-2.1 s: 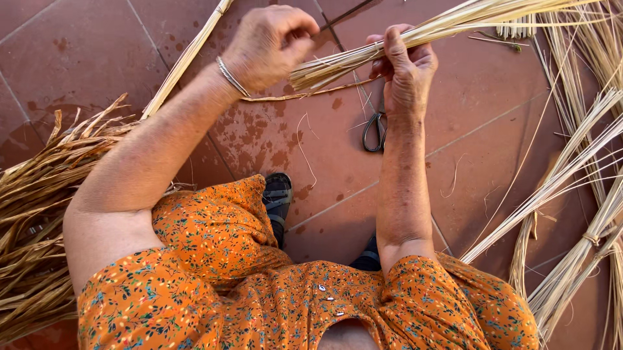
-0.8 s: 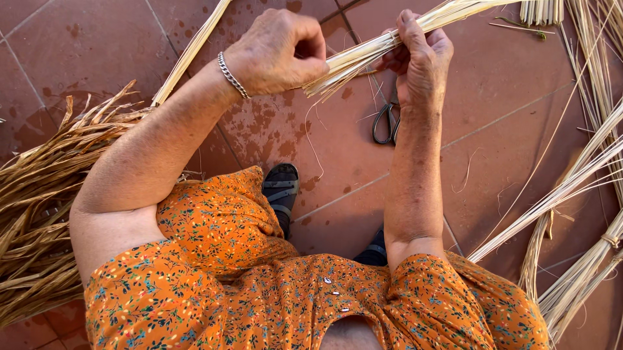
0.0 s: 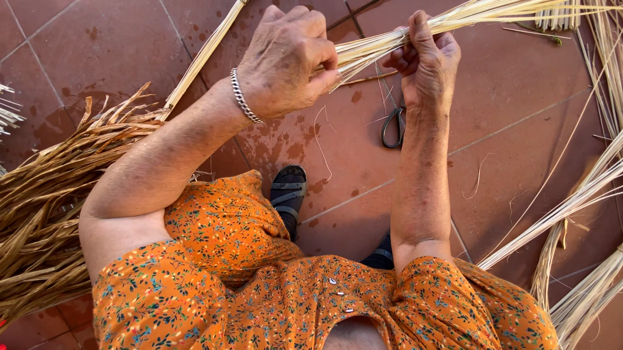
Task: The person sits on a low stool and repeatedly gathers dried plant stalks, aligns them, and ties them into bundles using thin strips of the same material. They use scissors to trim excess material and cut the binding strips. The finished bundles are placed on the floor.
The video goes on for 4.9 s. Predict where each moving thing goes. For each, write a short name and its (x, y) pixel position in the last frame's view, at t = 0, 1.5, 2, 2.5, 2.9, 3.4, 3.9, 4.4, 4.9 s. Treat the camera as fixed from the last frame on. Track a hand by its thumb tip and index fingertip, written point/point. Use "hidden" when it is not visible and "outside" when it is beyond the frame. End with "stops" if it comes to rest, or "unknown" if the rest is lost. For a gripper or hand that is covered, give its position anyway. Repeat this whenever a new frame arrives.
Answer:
tied bundle of pale stalks: (458, 17) (464, 17) (470, 16) (431, 25) (395, 33) (373, 56) (376, 49) (374, 49) (368, 45)
left hand: (335, 74)/(324, 71) (310, 82)/(315, 67) (317, 103)/(326, 60) (308, 66)/(304, 64) (258, 63)/(265, 45) (208, 73)/(211, 57) (212, 85)/(215, 24) (316, 67)/(307, 69) (324, 63)/(315, 65)
right hand: (423, 14)/(417, 25) (423, 14)/(414, 27) (422, 12)/(412, 24) (368, 32)/(364, 22) (506, 32)/(475, 8) (494, 30)/(478, 25) (477, 30)/(463, 30) (500, 27)/(488, 11) (404, 45)/(404, 37)

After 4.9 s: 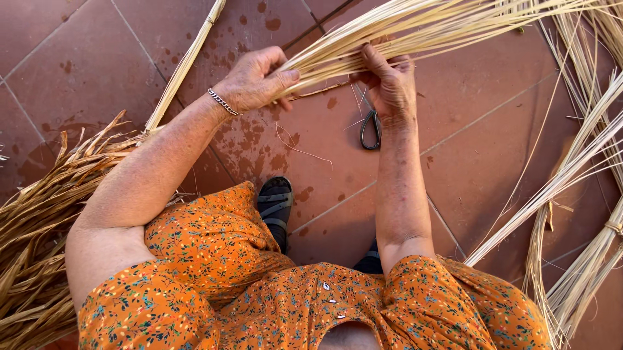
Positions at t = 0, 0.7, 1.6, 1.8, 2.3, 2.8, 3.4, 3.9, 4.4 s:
tied bundle of pale stalks: (336, 53) (312, 52) (313, 58) (302, 58) (311, 57) (302, 59) (297, 59) (298, 70) (310, 62)
left hand: (296, 74)/(288, 77) (293, 66)/(283, 59) (297, 77)/(294, 57) (288, 79)/(285, 60) (301, 69)/(301, 77) (295, 61)/(303, 64) (296, 56)/(301, 75) (295, 65)/(301, 78) (292, 88)/(296, 84)
right hand: (370, 49)/(369, 42) (351, 52)/(358, 39) (329, 54)/(334, 54) (320, 68)/(324, 69) (330, 59)/(334, 59) (301, 88)/(307, 87) (281, 95)/(283, 97) (287, 144)/(286, 140) (360, 47)/(354, 39)

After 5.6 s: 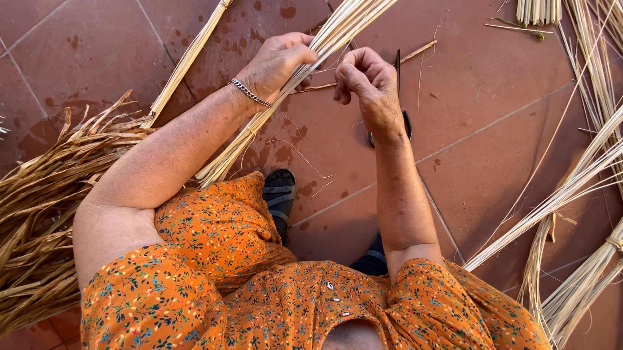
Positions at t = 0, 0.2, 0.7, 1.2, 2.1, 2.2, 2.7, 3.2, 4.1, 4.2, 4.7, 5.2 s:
tied bundle of pale stalks: (316, 51) (315, 54) (307, 48) (305, 49) (298, 48) (301, 48) (378, 70) (313, 63) (309, 55) (308, 50) (304, 50) (298, 36)
black metal scissors: (402, 117) (402, 117) (402, 117) (402, 117) (402, 117) (402, 117) (402, 117) (402, 117) (402, 117) (402, 117) (386, 110) (389, 116)
thin pale fibre strip: (329, 69) (328, 73) (322, 67) (331, 57) (337, 81) (347, 100) (345, 65) (348, 90) (356, 79) (356, 79) (362, 71) (357, 57)
left hand: (312, 58)/(324, 50) (316, 69)/(323, 49) (311, 58)/(314, 40) (314, 58)/(316, 39) (313, 52)/(310, 40) (316, 49)/(312, 42) (309, 70)/(314, 94) (307, 83)/(301, 85) (312, 66)/(303, 75) (311, 62)/(301, 71) (311, 68)/(308, 62) (310, 44)/(306, 44)
right hand: (346, 64)/(346, 71) (345, 64)/(346, 67) (327, 83)/(321, 63) (300, 86)/(301, 95) (310, 128)/(318, 134) (331, 121)/(336, 127) (372, 55)/(365, 60) (360, 70)/(362, 81) (358, 76)/(363, 85) (357, 76)/(363, 86) (363, 118)/(378, 104) (382, 127)/(402, 115)

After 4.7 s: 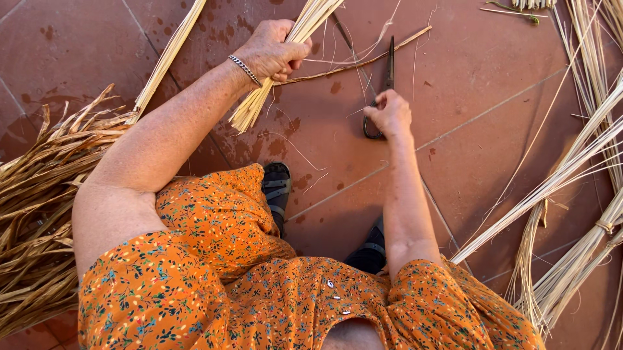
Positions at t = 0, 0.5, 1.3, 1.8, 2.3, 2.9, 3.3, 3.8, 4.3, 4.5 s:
tied bundle of pale stalks: (300, 34) (293, 20) (299, 22) (309, 21) outside (333, 41) (311, 46) (319, 51) (308, 41) (309, 35)
black metal scissors: (386, 95) (389, 101) (342, 119) (335, 120) (411, 124) (421, 150) stops
thin pale fibre strip: (360, 56) (354, 41) (354, 32) hidden hidden hidden hidden hidden hidden hidden
left hand: (307, 52)/(304, 47) (307, 27)/(302, 28) (317, 25)/(317, 24) (321, 30)/(320, 29) (306, 4)/(303, 25) (302, 64)/(295, 88) (292, 59)/(287, 85) (304, 70)/(300, 83) (291, 61)/(290, 78) (277, 53)/(286, 78)
right hand: (360, 106)/(375, 91) (378, 115)/(398, 103) (358, 136)/(341, 113) (352, 120)/(339, 131) (392, 119)/(420, 110) (393, 54)/(391, 39) (506, 59)/(499, 51) (337, 70)/(336, 75) (504, 73)/(506, 79) (530, 85)/(543, 93)

